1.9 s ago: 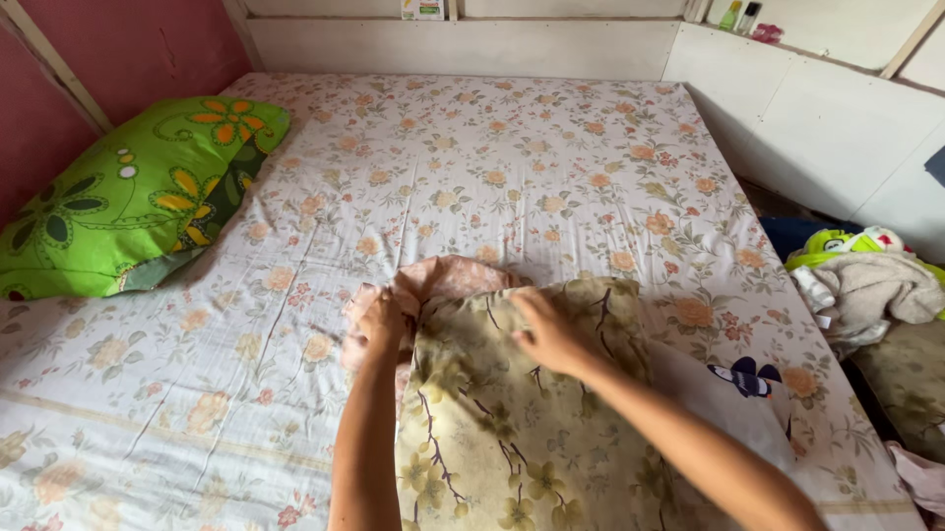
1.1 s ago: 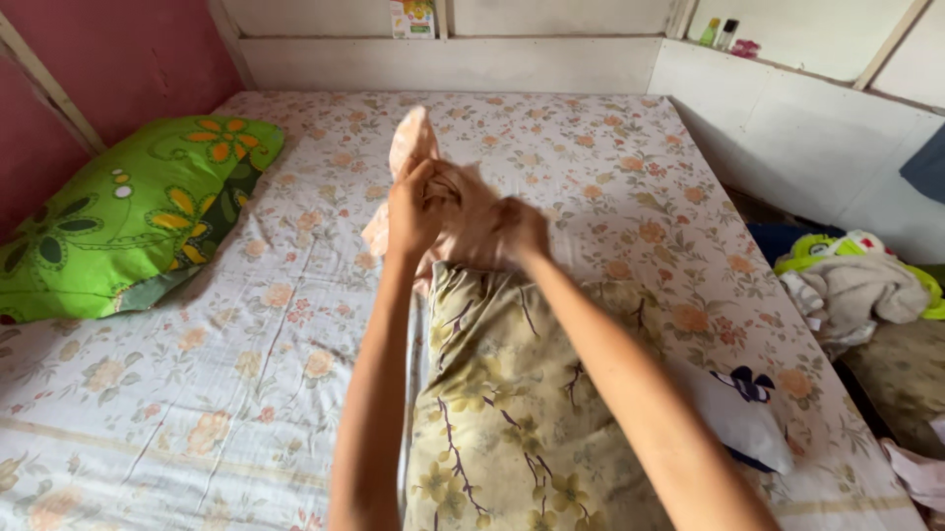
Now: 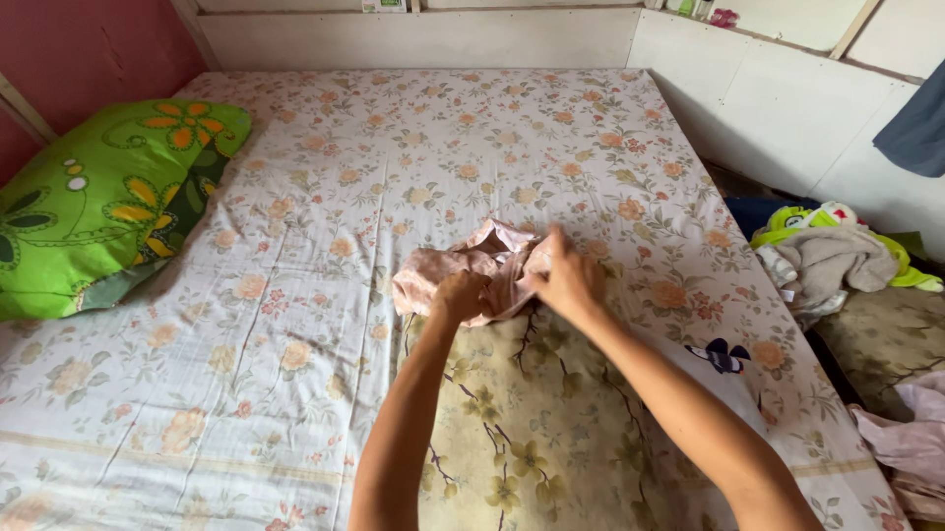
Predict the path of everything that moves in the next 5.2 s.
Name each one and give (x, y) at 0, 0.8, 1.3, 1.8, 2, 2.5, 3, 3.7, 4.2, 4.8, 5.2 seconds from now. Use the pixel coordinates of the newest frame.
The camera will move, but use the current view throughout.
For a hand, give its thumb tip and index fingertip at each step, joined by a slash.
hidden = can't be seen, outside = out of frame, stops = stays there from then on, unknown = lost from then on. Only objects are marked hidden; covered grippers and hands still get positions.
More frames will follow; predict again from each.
pink patterned pillowcase: (472, 274) (525, 207) (507, 224) (475, 260) (490, 241) (495, 253) (506, 255) (494, 261) (494, 261) (511, 253) (506, 254)
small white and navy pillow: (727, 386) (727, 386) (727, 386) (727, 386) (727, 386) (727, 386) (727, 386) (703, 406) (737, 332) (751, 365) (751, 365)
left hand: (484, 297)/(486, 287) (501, 197)/(505, 179) (477, 212)/(498, 182) (498, 287)/(497, 290) (505, 256)/(510, 253) (530, 267)/(528, 258) (597, 294)/(571, 240) (641, 395)/(663, 340) (693, 346)/(729, 314) (521, 298)/(528, 260) (538, 286)/(539, 270)
right hand: (527, 277)/(536, 253) (536, 235)/(540, 214) (581, 194)/(582, 189) (510, 269)/(523, 279) (569, 214)/(567, 205) (562, 263)/(565, 253) (608, 281)/(608, 269) (664, 410)/(670, 367) (748, 380)/(781, 330) (559, 280)/(569, 257) (573, 251)/(572, 252)

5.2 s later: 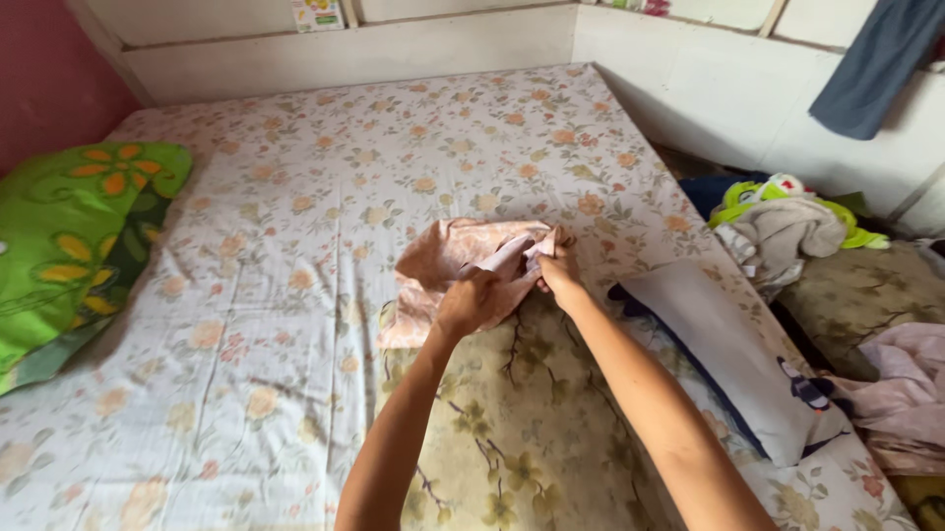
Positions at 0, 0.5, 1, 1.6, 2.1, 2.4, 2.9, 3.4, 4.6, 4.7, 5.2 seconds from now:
pink patterned pillowcase: (465, 268) (459, 264) (461, 246) (443, 246) (445, 242) (458, 251) (463, 253) (470, 254) (455, 263) (456, 262) (474, 262)
olive floral pillow: (509, 428) (499, 371) (504, 356) (486, 425) (474, 458) (477, 467) (488, 462) (480, 456) (497, 418) (507, 415) (487, 429)
left hand: (502, 300)/(501, 282) (540, 266)/(530, 262) (496, 212)/(498, 217) (505, 249)/(509, 246) (515, 252)/(532, 253) (526, 278)/(522, 275) (511, 264)/(537, 264) (456, 259)/(458, 242) (399, 273)/(383, 274) (400, 276)/(378, 282) (399, 285)/(402, 291)
right hand: (536, 256)/(536, 257) (569, 278)/(588, 281) (528, 306)/(541, 295) (501, 327)/(509, 295) (500, 305)/(504, 297) (509, 300)/(517, 292) (539, 286)/(541, 284) (532, 288)/(550, 288) (556, 290)/(550, 281) (554, 282)/(547, 273) (403, 328)/(421, 295)

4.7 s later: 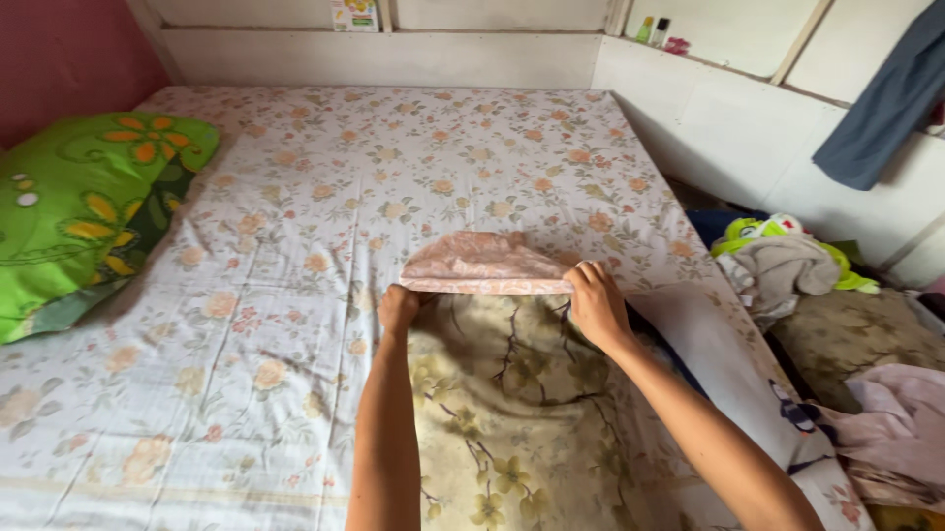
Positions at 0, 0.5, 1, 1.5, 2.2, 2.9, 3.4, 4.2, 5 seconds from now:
pink patterned pillowcase: (481, 265) (493, 268) (484, 263) (431, 265) (427, 285) (481, 270) (463, 282) (451, 301) (455, 294)
olive floral pillow: (524, 413) (508, 421) (514, 420) (519, 405) (535, 394) (498, 429) (504, 449) stops
left hand: (420, 277)/(398, 282) (418, 286)/(420, 292) (394, 272)/(382, 259) (394, 273)/(384, 281) (413, 267)/(394, 250) (449, 287)/(415, 263) (423, 320)/(406, 286) (398, 400)/(387, 393) (479, 317)/(498, 301)
right hand: (575, 290)/(569, 281) (429, 324)/(448, 294) (466, 315)/(474, 313) (515, 284)/(521, 289) (546, 240)/(552, 243) (432, 343)/(428, 309) (491, 298)/(489, 295) (478, 347)/(481, 347) (546, 305)/(540, 292)

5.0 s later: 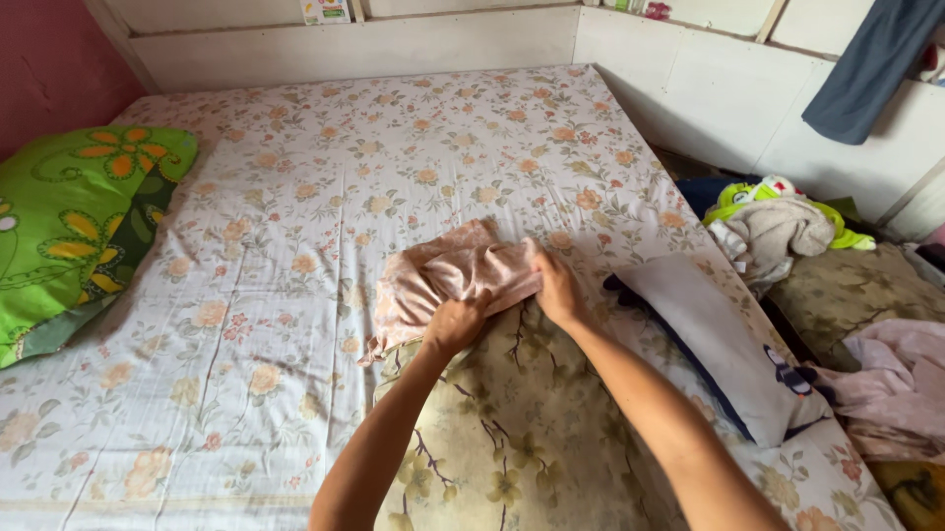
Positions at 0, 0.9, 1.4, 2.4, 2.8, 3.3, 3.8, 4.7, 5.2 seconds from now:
pink patterned pillowcase: (450, 283) (450, 262) (461, 222) (440, 255) (465, 254) (462, 253) (490, 266) (498, 273) (401, 173)
olive floral pillow: (509, 428) (511, 383) (511, 387) (506, 395) (516, 402) (514, 401) (514, 401) (517, 409) (505, 363)
left hand: (476, 305)/(494, 288) (513, 249)/(514, 235) (470, 210)/(455, 207) (483, 228)/(475, 223) (514, 282)/(533, 270) (487, 285)/(482, 255) (468, 313)/(466, 285) (414, 299)/(417, 295) (426, 188)/(424, 187)
right hand: (543, 288)/(536, 276) (556, 257)/(557, 248) (475, 275)/(484, 243) (510, 269)/(519, 280) (532, 263)/(540, 258) (542, 288)/(526, 277) (487, 316)/(476, 284) (474, 312)/(475, 283) (491, 214)/(492, 207)

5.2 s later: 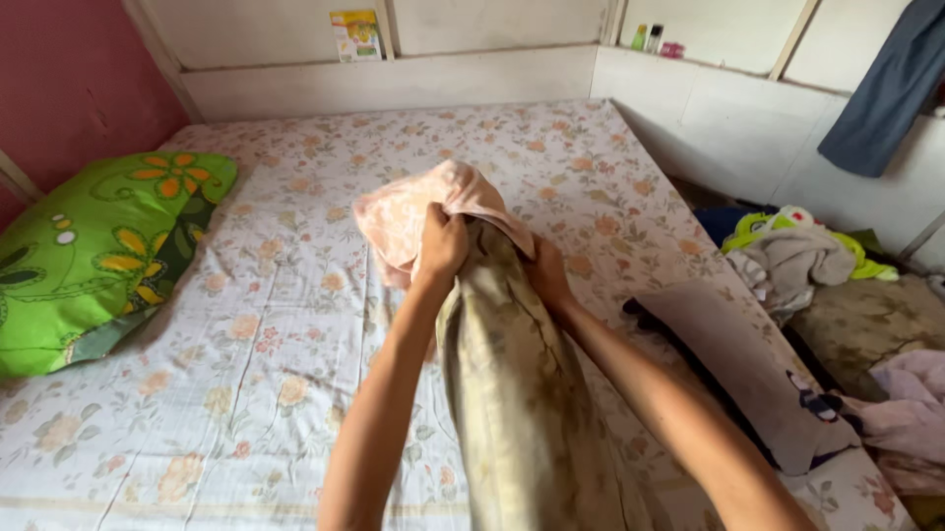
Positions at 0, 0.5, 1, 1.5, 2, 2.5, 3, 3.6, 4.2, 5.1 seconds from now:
pink patterned pillowcase: (431, 209) (442, 257) (447, 268) (447, 271) (455, 251) (457, 259) (507, 246) (495, 269) (525, 277) (534, 258)
olive floral pillow: (524, 391) (541, 401) (531, 402) (529, 399) (527, 400) (526, 401) (531, 413) (554, 425) (537, 418) (535, 418)
left hand: (453, 224)/(451, 222) (489, 252)/(490, 245) (488, 253)/(494, 237) (515, 266)/(484, 242) (486, 250)/(478, 240) (503, 272)/(491, 247) (481, 263)/(473, 251) (536, 312)/(557, 287) (503, 261)/(493, 252) (507, 280)/(501, 260)
right hand: (514, 249)/(515, 243) (513, 260)/(521, 228) (536, 270)/(527, 257) (542, 257)/(542, 251) (526, 287)/(536, 283) (550, 280)/(541, 265) (521, 303)/(524, 285) (563, 273)/(554, 270) (555, 294)/(555, 278) (545, 287)/(560, 237)

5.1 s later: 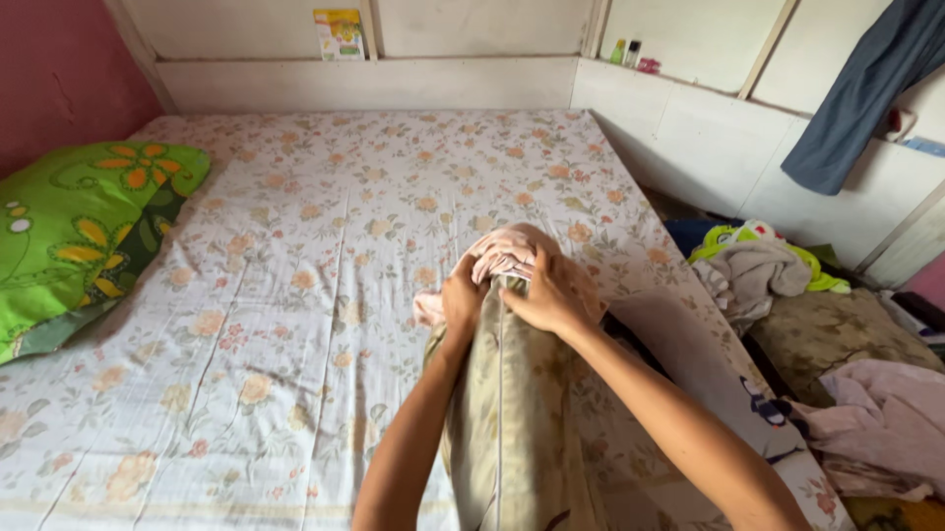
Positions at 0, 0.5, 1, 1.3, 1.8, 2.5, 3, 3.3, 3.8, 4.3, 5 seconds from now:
pink patterned pillowcase: (509, 258) (488, 254) (425, 248) (468, 290) (477, 298) (475, 309) (486, 313) (487, 309) (494, 315) (498, 307) (495, 305)
olive floral pillow: (509, 413) (529, 417) (470, 414) (483, 433) (478, 451) (478, 451) (478, 451) (482, 456) (473, 454) (487, 432) (484, 435)
left hand: (483, 280)/(477, 260) (448, 307)/(441, 310) (473, 248)/(470, 241) (498, 316)/(502, 307) (436, 308)/(425, 293) (413, 336)/(415, 312) (413, 329)/(407, 316) (424, 346)/(423, 329) (415, 340)/(411, 319) (425, 327)/(431, 309) (439, 334)/(421, 314)
right hand: (520, 286)/(535, 237) (509, 269)/(517, 233) (522, 282)/(545, 254) (544, 331)/(542, 290) (491, 341)/(488, 316) (457, 357)/(458, 343) (450, 354)/(443, 337) (474, 319)/(462, 307) (447, 348)/(447, 308) (467, 312)/(460, 287) (464, 329)/(451, 313)

